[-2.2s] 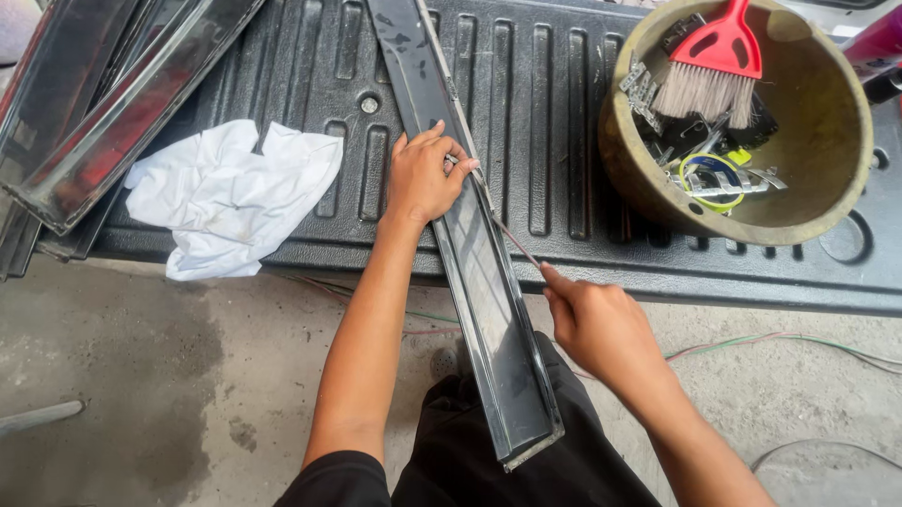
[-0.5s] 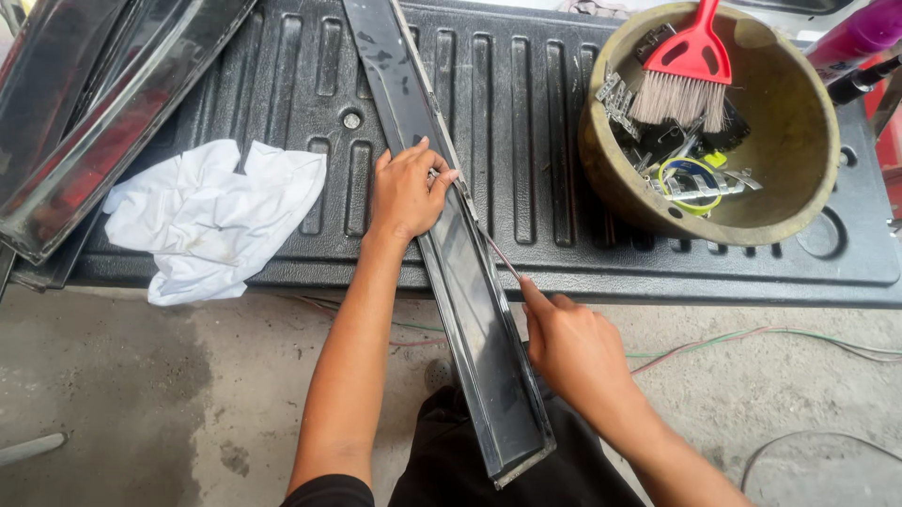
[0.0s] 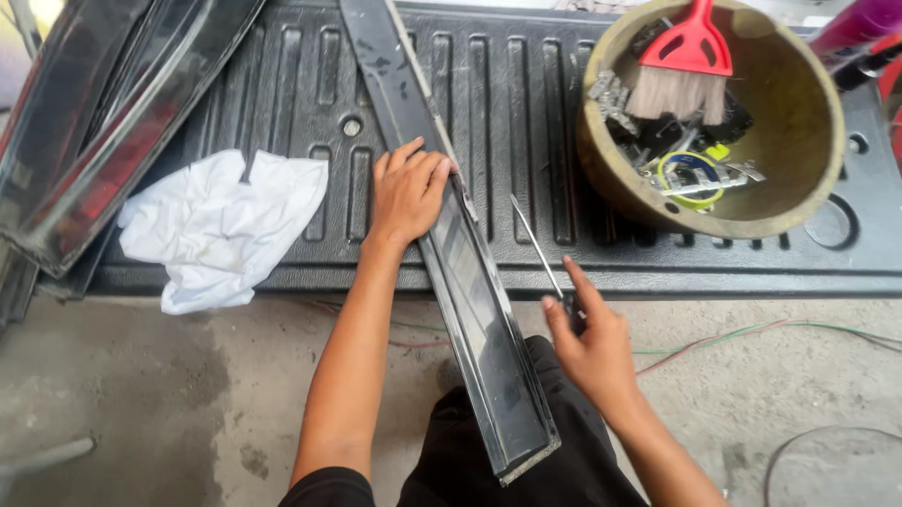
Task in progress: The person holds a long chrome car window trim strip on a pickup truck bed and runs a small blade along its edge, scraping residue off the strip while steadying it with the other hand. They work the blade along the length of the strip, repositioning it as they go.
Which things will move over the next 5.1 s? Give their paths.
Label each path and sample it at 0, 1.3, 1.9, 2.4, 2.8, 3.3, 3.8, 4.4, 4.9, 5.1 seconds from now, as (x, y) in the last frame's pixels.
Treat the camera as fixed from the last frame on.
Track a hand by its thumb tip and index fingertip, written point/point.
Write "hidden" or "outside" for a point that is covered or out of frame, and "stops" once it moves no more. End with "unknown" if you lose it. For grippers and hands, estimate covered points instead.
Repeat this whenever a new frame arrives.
black-handled flat screwdriver: (550, 273) (525, 294) (522, 274) (525, 274) (524, 266) (522, 258) (519, 253) (524, 258) (524, 254) (517, 247)
left hand: (449, 167)/(448, 166) (465, 204)/(460, 204) (468, 199)/(462, 196) (466, 196)/(463, 194) (463, 194)/(460, 192) (461, 188)/(460, 183) (458, 186)/(456, 157) stops
right hand: (547, 306)/(564, 264) (534, 323)/(528, 293) (531, 304)/(525, 276) (534, 300)/(527, 272) (533, 292)/(526, 267) (534, 288)/(525, 263) (533, 281)/(523, 255) stops

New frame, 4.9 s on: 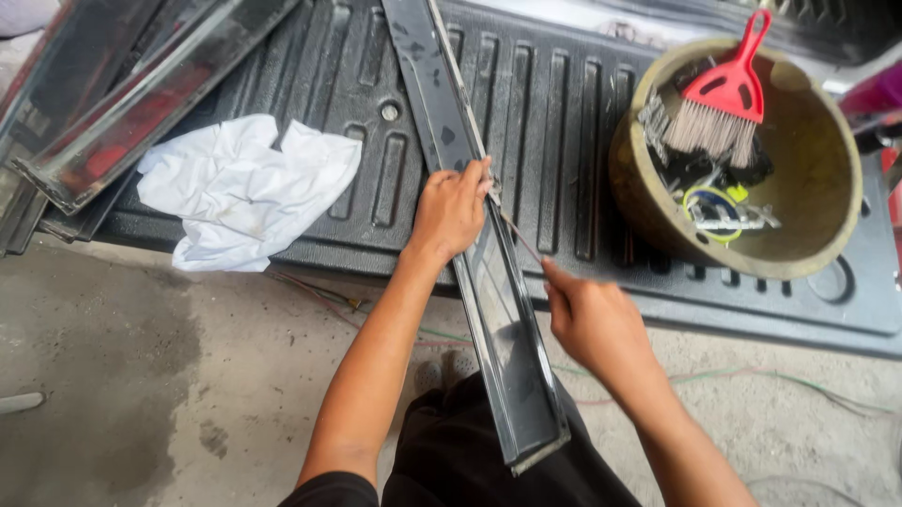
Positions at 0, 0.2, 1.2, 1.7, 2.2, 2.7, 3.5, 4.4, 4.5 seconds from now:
black-handled flat screwdriver: (543, 263) (537, 256) (535, 254) (537, 254) (538, 253) (539, 259) (522, 326) (538, 298) (537, 297)
left hand: (485, 183)/(488, 166) (485, 185)/(487, 165) (483, 182)/(482, 170) (483, 181)/(481, 172) (483, 181)/(483, 168) (484, 182)/(478, 175) (499, 201)/(478, 192) (501, 201)/(485, 196) (501, 201)/(485, 196)
right hand: (550, 286)/(542, 261) (548, 284)/(540, 260) (546, 283)/(539, 259) (549, 283)/(540, 257) (547, 280)/(538, 255) (546, 277)/(538, 252) (513, 361)/(541, 310) (544, 328)/(541, 298) (542, 324)/(539, 293)

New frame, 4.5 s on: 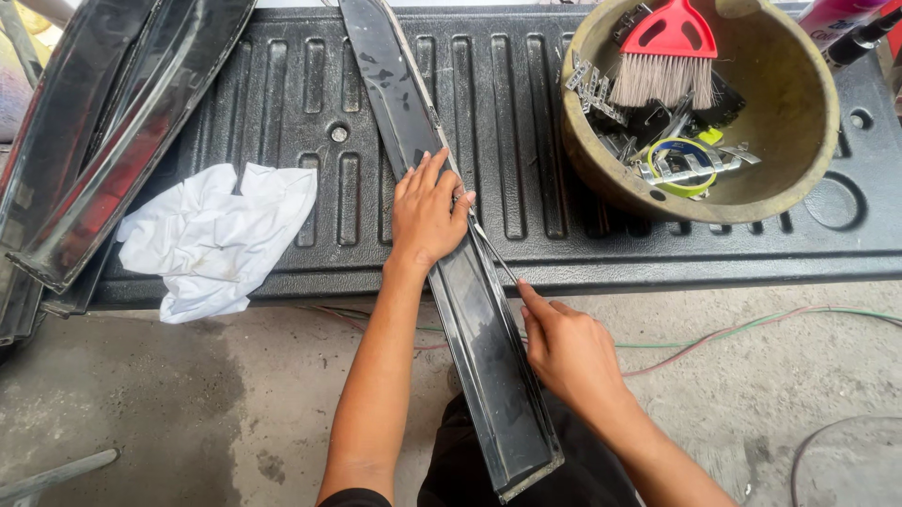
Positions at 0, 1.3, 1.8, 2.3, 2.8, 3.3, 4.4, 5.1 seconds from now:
black-handled flat screwdriver: (517, 284) (510, 262) (508, 253) (507, 256) (505, 245) (494, 239) (498, 233) (516, 239)
left hand: (471, 195)/(455, 193) (460, 186)/(443, 186) (457, 186)/(443, 184) (453, 182)/(438, 167) (446, 174)/(436, 168) (447, 175)/(436, 173) (444, 171)/(441, 161) (444, 172)/(442, 156)
right hand: (526, 311)/(520, 281) (516, 291)/(511, 262) (522, 288)/(513, 260) (516, 284)/(509, 254) (515, 268)/(505, 241) (503, 267)/(499, 243) (511, 263)/(503, 236) (520, 267)/(518, 238)

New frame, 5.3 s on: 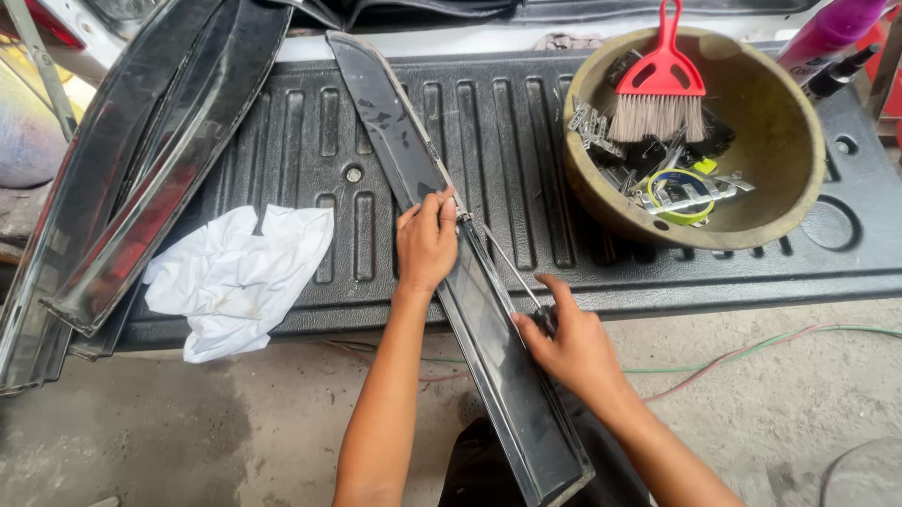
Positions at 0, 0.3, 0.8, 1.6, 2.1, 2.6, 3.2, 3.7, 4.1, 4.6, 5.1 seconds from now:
black-handled flat screwdriver: (524, 284) (522, 317) (534, 315) (533, 306) (538, 291) (531, 273) (528, 269) (526, 266) (530, 276) (530, 263) (536, 276)
grey scrap of adhesive residue: (462, 214) (442, 218) (290, 204) (285, 250) stops
left hand: (449, 200)/(448, 200) (419, 199)/(422, 204) (295, 197)/(293, 183) (457, 202)/(445, 173) (464, 201)/(446, 174) (447, 205)/(447, 175) (441, 210)/(448, 177) stops
right hand: (521, 318)/(544, 277) (512, 348)/(536, 303) (527, 352)/(542, 310) (544, 338)/(540, 309) (547, 315)/(538, 286) (545, 300)/(533, 276) (543, 300)/(532, 274) (544, 299)/(531, 272) (546, 303)/(530, 274) (551, 294)/(535, 267) (549, 294)/(533, 266)

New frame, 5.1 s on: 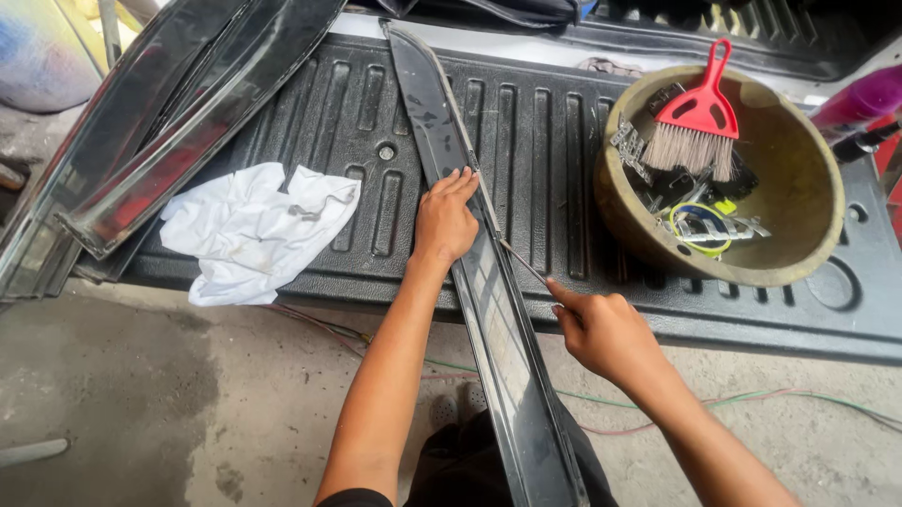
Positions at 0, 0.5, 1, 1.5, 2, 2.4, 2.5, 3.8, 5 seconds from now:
black-handled flat screwdriver: (547, 283) (545, 266) (542, 264) (535, 266) (538, 279) (533, 265) (537, 272) (533, 263) (527, 271)
right hand: (557, 303)/(546, 273) (560, 298)/(550, 271) (556, 296)/(548, 268) (549, 296)/(537, 271) (549, 300)/(535, 270) (551, 297)/(538, 269) (550, 296)/(537, 268) (546, 295)/(535, 267) (539, 297)/(525, 267)

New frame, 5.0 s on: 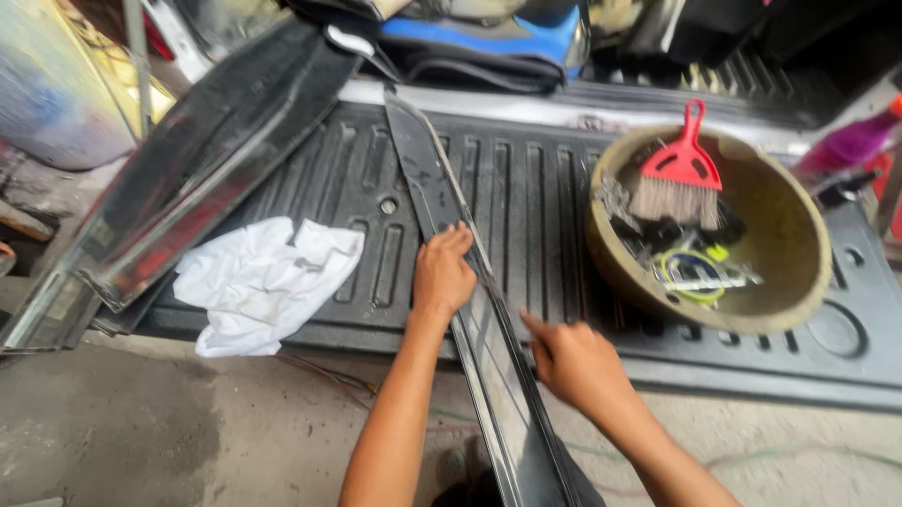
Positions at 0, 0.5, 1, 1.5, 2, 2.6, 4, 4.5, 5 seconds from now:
long dark chrome-edged window trim strip: (474, 308) (474, 306) (490, 319) (485, 313) (491, 310) (485, 311) stops
black-handled flat screwdriver: (524, 317) (562, 334) (563, 359) (547, 373) (548, 338) (538, 351) (538, 330) (539, 319) (536, 315)
left hand: (458, 259)/(469, 233) (461, 254)/(467, 229) (511, 285)/(503, 275) (508, 270)/(497, 266) (511, 265)/(501, 260) (505, 264)/(495, 259) (502, 256)/(495, 252) (499, 258)/(492, 246) (499, 257)/(491, 242)
right hand: (537, 344)/(523, 313) (536, 372)/(574, 309) (551, 400)/(575, 341) (543, 402)/(552, 362) (550, 360)/(549, 329) (538, 374)/(539, 339) (545, 352)/(537, 323) stops

